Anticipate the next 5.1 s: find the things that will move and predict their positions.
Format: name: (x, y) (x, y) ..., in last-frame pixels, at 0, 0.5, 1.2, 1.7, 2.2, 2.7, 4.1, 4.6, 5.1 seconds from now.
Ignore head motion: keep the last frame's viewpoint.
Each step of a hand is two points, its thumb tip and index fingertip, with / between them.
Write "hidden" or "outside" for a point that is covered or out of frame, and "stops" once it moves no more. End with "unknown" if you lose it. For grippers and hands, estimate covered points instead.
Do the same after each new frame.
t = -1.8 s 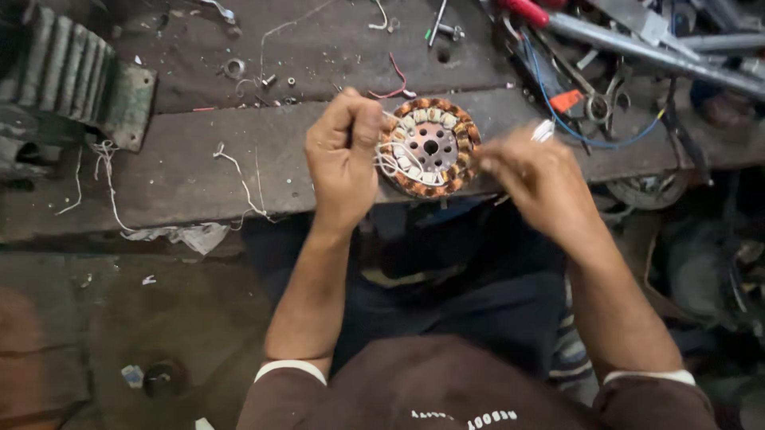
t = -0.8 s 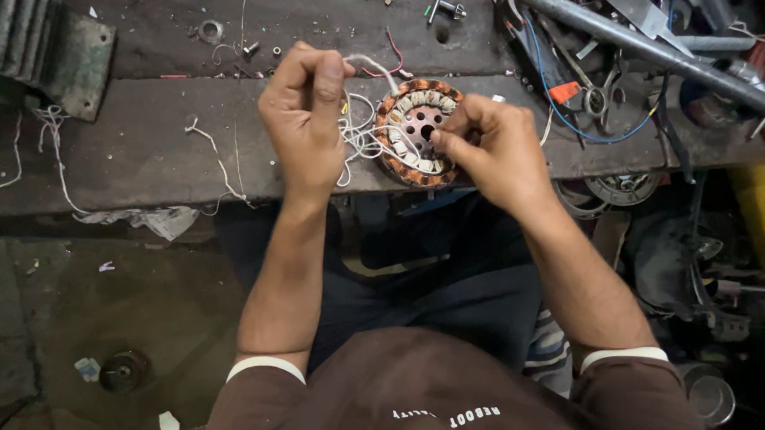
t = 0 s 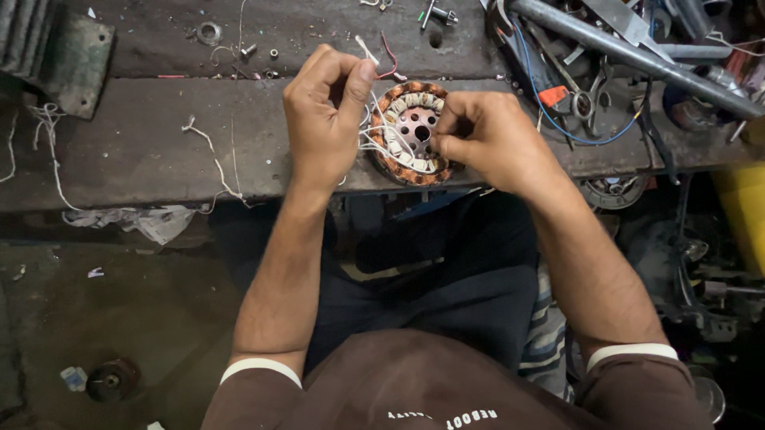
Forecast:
round stator with copper coils: (417, 133) (415, 132) (419, 132) (420, 135) (421, 133) (420, 131) (418, 113) stops
long white lacing string: (373, 131) (385, 140) (306, 130) (306, 128) (308, 122) (310, 121) (520, 231) (462, 181) (488, 181)
left hand: (372, 64)/(367, 79) (392, 84)/(384, 67) (408, 143)/(415, 135) (404, 141)/(413, 137) (411, 144)/(413, 137) (418, 144)/(418, 135) outside unknown
right hand: (436, 144)/(442, 139) (426, 146)/(432, 138) (456, 151)/(450, 128) (450, 178)/(446, 157) (438, 184)/(441, 164) (440, 167)/(446, 164) (637, 311)/(642, 320) (477, 218)/(481, 200) (580, 256)/(574, 269)

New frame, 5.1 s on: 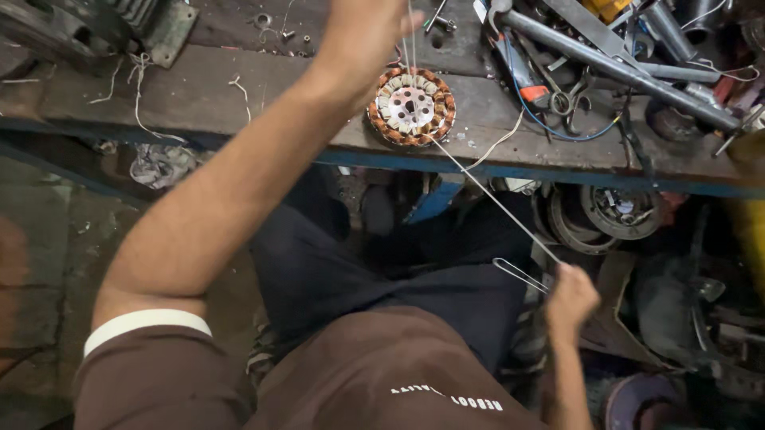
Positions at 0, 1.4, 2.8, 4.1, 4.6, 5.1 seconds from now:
long white lacing string: (484, 191) (453, 186) (425, 190) (497, 130) (504, 171) (474, 157)
right hand: (570, 267)/(564, 281) (480, 217)/(481, 242) (472, 225)/(465, 241) (524, 143)/(535, 124) (512, 155)/(515, 146) (530, 172)/(526, 168)

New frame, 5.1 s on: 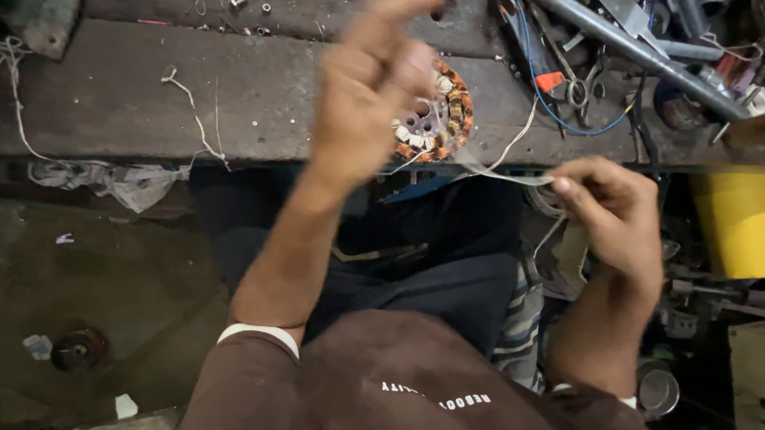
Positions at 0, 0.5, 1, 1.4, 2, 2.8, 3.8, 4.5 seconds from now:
long white lacing string: (502, 177) (476, 153) (488, 168) (449, 139) (312, 39) (329, 28) (354, 175) (364, 178)
left hand: (428, 57)/(431, 9) (416, 61)/(424, 34) (511, 183)/(512, 145) (383, 47)/(395, 31) (285, 2)/(289, 7) outside/(293, 32) outside (404, 105)/(403, 92)
right hand: (554, 182)/(549, 176) (520, 185)/(519, 172) (513, 167)/(512, 160) (495, 197)/(485, 191) (471, 94)/(465, 81) (447, 108)/(444, 98) (405, 110)/(398, 92) (451, 152)/(455, 136)

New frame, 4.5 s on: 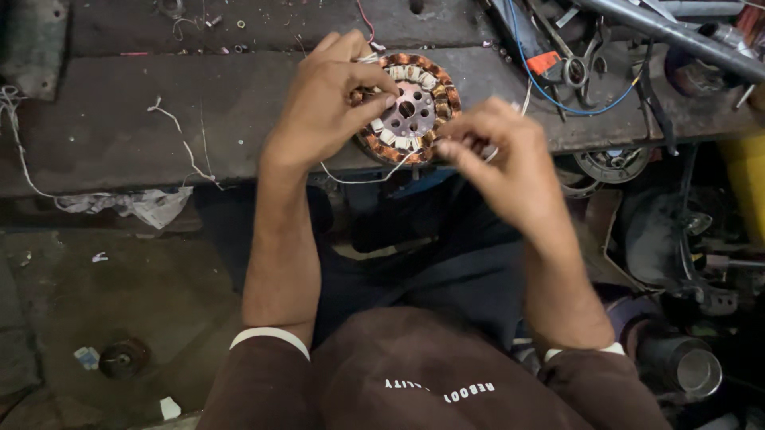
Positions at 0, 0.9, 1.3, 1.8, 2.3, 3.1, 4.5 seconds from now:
round stator with copper coils: (406, 109) (412, 102) (438, 120) (397, 107) stops
long white lacing string: (361, 182) (386, 181) (453, 80) (478, 59) (437, 135) (439, 125) (445, 125)
left hand: (394, 105)/(391, 92) (417, 130)/(416, 120) (466, 93)/(478, 57) (427, 73)/outside (376, 58)/(389, 22) (370, 54)/(385, 4) (368, 31)/outside
right hand: (444, 148)/(447, 131) (434, 171)/(438, 159) (481, 221)/(479, 221) (551, 244)/(546, 249) (535, 272)/(531, 271) (533, 263)/(527, 261) (532, 252)/(535, 248)

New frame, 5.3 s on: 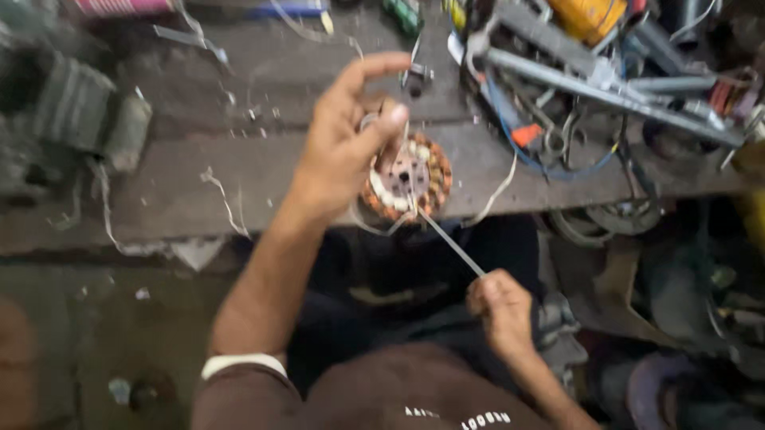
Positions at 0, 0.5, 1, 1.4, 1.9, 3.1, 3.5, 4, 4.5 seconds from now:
long white lacing string: (449, 241) (473, 279) (556, 266) (551, 263) (491, 252) (460, 241) (471, 247) (426, 218) (426, 222)
left hand: (405, 115)/(409, 67) (424, 62)/(407, 79) (436, 79)/(457, 76) (428, 180)/(436, 163) (401, 209)/(397, 199) (411, 223)/(406, 213) (411, 221)/(402, 210) (410, 219)/(403, 202) (408, 218)/(400, 208)
right hand: (487, 285)/(478, 299) (544, 368)/(532, 371) (755, 361)/(736, 374) (731, 363)/(714, 374) (608, 299)/(625, 303) (487, 288)/(484, 303) (513, 293)/(520, 289) (425, 250)/(427, 248) (431, 238)/(441, 230)

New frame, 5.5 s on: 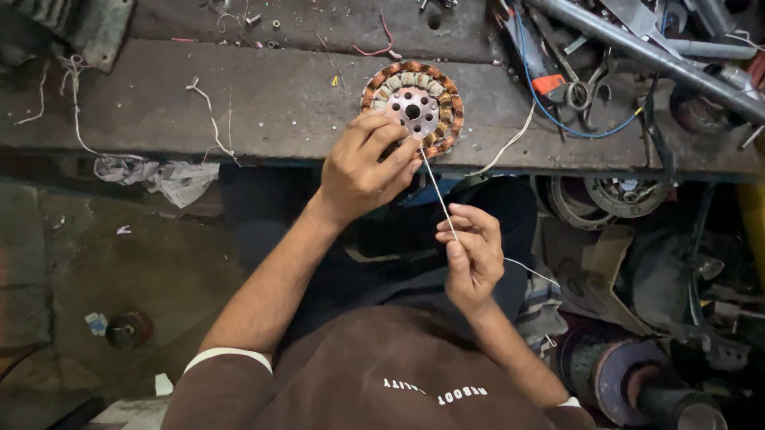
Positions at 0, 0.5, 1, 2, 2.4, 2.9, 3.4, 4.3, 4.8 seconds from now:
long white lacing string: (442, 203) (444, 190) (452, 206) (570, 207) (479, 117) (512, 150) (482, 130) (449, 109) (367, 153)
left hand: (416, 160)/(417, 139) (416, 161)/(423, 144) (425, 160)/(422, 124) (547, 154)/(568, 84) (371, 17)/(380, 31) (536, 176)/(547, 121) (384, 51)/(392, 80) (423, 99)/(402, 143) (392, 57)/(381, 91)
right hand: (451, 241)/(441, 234) (482, 221)/(468, 233) (496, 116)/(472, 117) (571, 116)/(561, 146) (570, 213)/(559, 203) (538, 141)/(546, 125) (565, 206)/(561, 201) (467, 116)/(462, 101) (452, 90)/(450, 82)

